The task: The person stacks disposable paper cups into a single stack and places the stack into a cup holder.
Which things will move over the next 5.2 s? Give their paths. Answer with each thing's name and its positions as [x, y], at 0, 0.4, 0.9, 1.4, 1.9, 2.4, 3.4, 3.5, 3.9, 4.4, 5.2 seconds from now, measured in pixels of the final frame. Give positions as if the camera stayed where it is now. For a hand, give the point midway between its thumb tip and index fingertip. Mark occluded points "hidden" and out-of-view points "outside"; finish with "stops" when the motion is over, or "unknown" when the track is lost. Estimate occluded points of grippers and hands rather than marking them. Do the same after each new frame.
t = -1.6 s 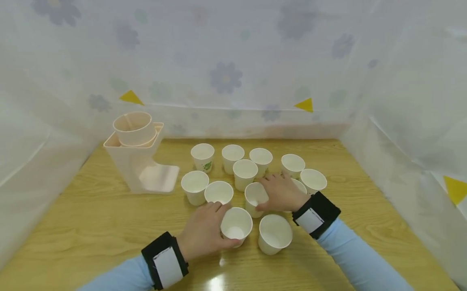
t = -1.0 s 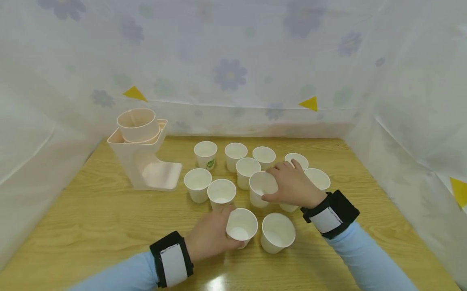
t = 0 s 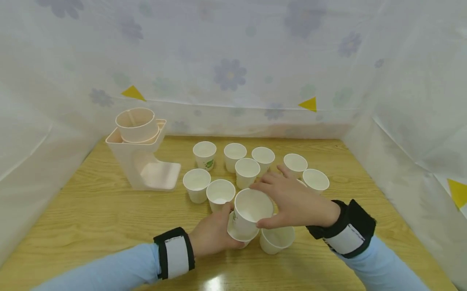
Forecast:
white paper cup: [252, 211] [251, 212] [249, 217] [246, 221] [245, 223] stops
white paper cup: [277, 238] [277, 238] [277, 238] [277, 238] [277, 238] [277, 238] [277, 238] [277, 238] [277, 238] [270, 235] [277, 223]
right hand: [256, 206] [255, 206] [252, 212] [250, 218] [248, 221] [248, 222] [246, 225] [246, 225] [247, 225] [270, 229] [278, 220]

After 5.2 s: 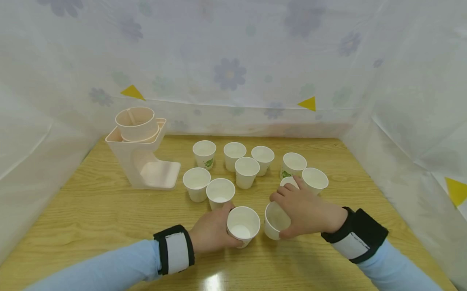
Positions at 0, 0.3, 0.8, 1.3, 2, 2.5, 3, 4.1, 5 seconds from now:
white paper cup: [243, 242] [245, 241] [250, 238] [253, 237] [253, 234] stops
white paper cup: [243, 224] [245, 223] [250, 220] [253, 220] [249, 226] [250, 226] [250, 226] [250, 227] hidden
white paper cup: [277, 221] [278, 211] [279, 200] [267, 201] [259, 208] [259, 210] [258, 212] stops
left hand: [243, 229] [244, 228] [249, 225] [253, 224] [255, 220] stops
right hand: [277, 219] [279, 209] [278, 198] [266, 200] [260, 205] [260, 207] [259, 210] [257, 212] [256, 215]

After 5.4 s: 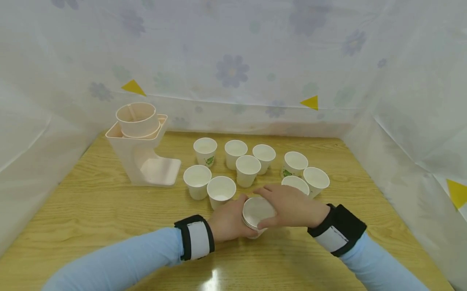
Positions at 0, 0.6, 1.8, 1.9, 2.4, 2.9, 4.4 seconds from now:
white paper cup: [295, 186] [289, 194] [286, 191] [286, 190] [284, 187] [286, 183] [264, 204]
right hand: [259, 208] [287, 187] [288, 186] [288, 185] [285, 181] [286, 178] [265, 200]

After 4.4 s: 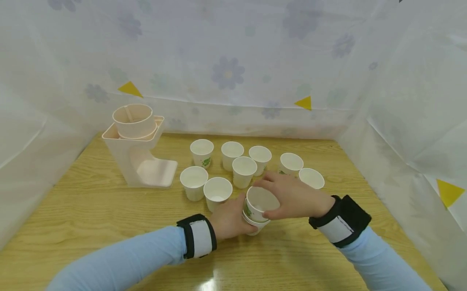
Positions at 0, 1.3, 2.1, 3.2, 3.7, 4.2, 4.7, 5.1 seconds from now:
white paper cup: [311, 179] [311, 179] [311, 179] [303, 184] [304, 184] [298, 186] [290, 185] [286, 183]
right hand: [261, 201] [257, 208] [259, 210] [306, 175] [309, 177] [301, 179] [292, 179] [288, 179]

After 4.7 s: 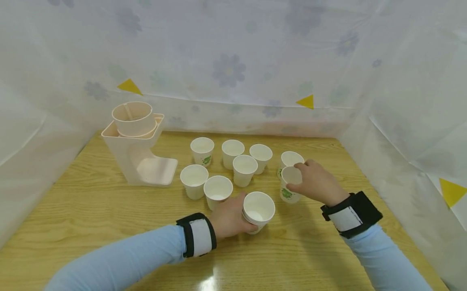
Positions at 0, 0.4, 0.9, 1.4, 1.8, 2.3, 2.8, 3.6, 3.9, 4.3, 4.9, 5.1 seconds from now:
white paper cup: [259, 208] [259, 207] [259, 207] [259, 207] [258, 209] [251, 214] [251, 215] hidden hidden hidden hidden hidden
white paper cup: [291, 185] [288, 184] [283, 183] [282, 180] [275, 184] [266, 195] [264, 196] [259, 204] stops
right hand: [293, 178] [289, 178] [285, 177] [284, 175] [276, 179] [266, 189] [264, 192] [259, 203] [259, 204] stops

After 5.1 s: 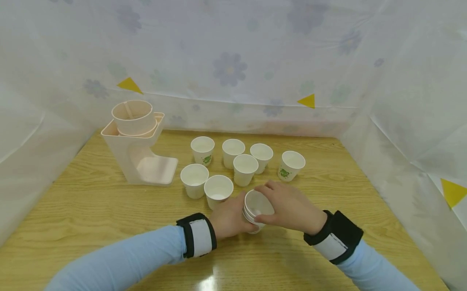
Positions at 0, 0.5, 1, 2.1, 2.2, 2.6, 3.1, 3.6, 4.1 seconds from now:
white paper cup: [256, 228] [257, 228] [257, 227] [254, 215] stops
white paper cup: [219, 191] [219, 191] [219, 191] [223, 199] [223, 198] [227, 194] [235, 171] [262, 171] [267, 182]
left hand: [257, 214] [257, 213] [257, 214] [229, 192] [229, 191] [232, 186] [239, 163] [268, 165] [273, 175]

